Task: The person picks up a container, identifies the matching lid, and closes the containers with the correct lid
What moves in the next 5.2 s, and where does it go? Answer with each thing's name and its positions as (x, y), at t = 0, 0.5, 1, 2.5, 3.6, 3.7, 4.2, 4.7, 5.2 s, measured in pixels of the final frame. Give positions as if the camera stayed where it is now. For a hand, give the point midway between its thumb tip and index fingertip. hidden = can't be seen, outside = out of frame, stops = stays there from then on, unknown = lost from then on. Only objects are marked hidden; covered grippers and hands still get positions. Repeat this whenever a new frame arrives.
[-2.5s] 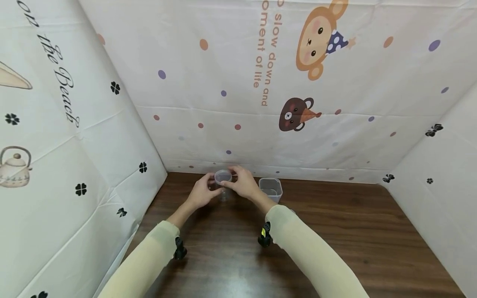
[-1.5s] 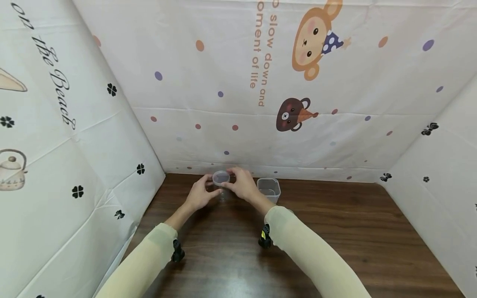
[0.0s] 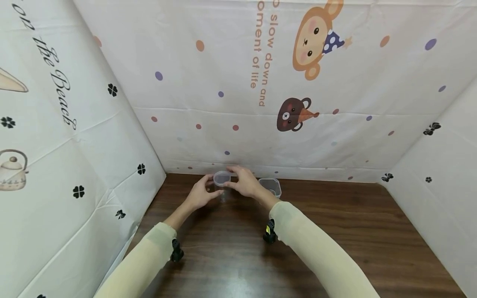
left hand: (220, 184) (221, 183) (221, 184) (219, 184) (223, 180) (224, 180) (229, 183) (237, 183) (242, 184)
right hand: (225, 176) (225, 177) (225, 177) (225, 179) (240, 186) (241, 186) (251, 190) (268, 192) (275, 191)

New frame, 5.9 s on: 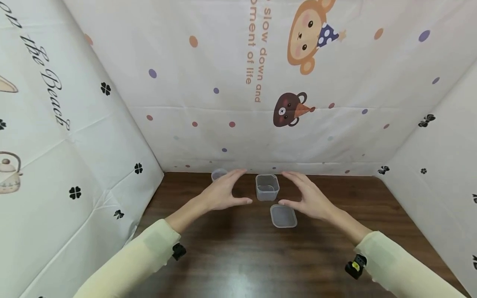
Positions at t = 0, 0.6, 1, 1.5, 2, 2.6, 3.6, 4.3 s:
left hand: (251, 186) (260, 197) (265, 201) (266, 203) (269, 207) (270, 210) (275, 212) (277, 215)
right hand: (284, 189) (290, 195) (293, 196) (295, 199) (293, 203) (294, 208) (292, 214) (292, 216)

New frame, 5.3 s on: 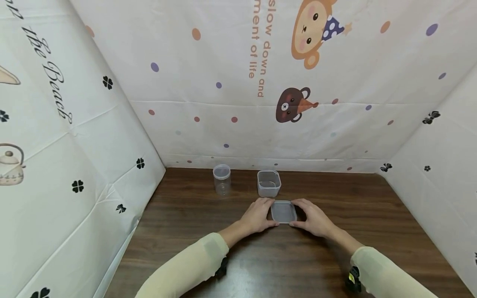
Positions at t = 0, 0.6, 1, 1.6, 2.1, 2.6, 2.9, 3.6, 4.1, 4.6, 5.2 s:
square translucent plastic lid: (284, 212) (284, 212) (281, 211) (277, 206) (275, 205) (272, 202) stops
left hand: (279, 213) (279, 213) (276, 211) (271, 206) (269, 205) (265, 201) (264, 200) stops
right hand: (293, 214) (293, 214) (291, 212) (288, 208) (287, 207) (284, 205) stops

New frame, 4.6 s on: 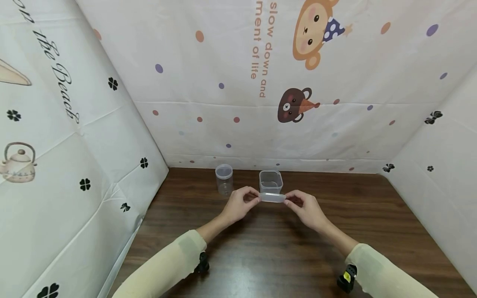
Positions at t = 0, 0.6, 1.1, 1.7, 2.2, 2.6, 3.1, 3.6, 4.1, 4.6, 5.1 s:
square translucent plastic lid: (272, 198) (272, 200) (272, 199) (274, 200) (274, 200) (271, 196) (272, 194) (273, 193) (273, 186) (272, 177) (272, 173)
left hand: (262, 199) (263, 200) (263, 197) (268, 197) (270, 201) (268, 198) (268, 196) (269, 194) (269, 187) (267, 178) (267, 172)
right hand: (287, 202) (287, 201) (287, 200) (289, 196) (289, 196) (283, 197) (283, 198) (283, 197) (283, 189) (281, 180) (281, 174)

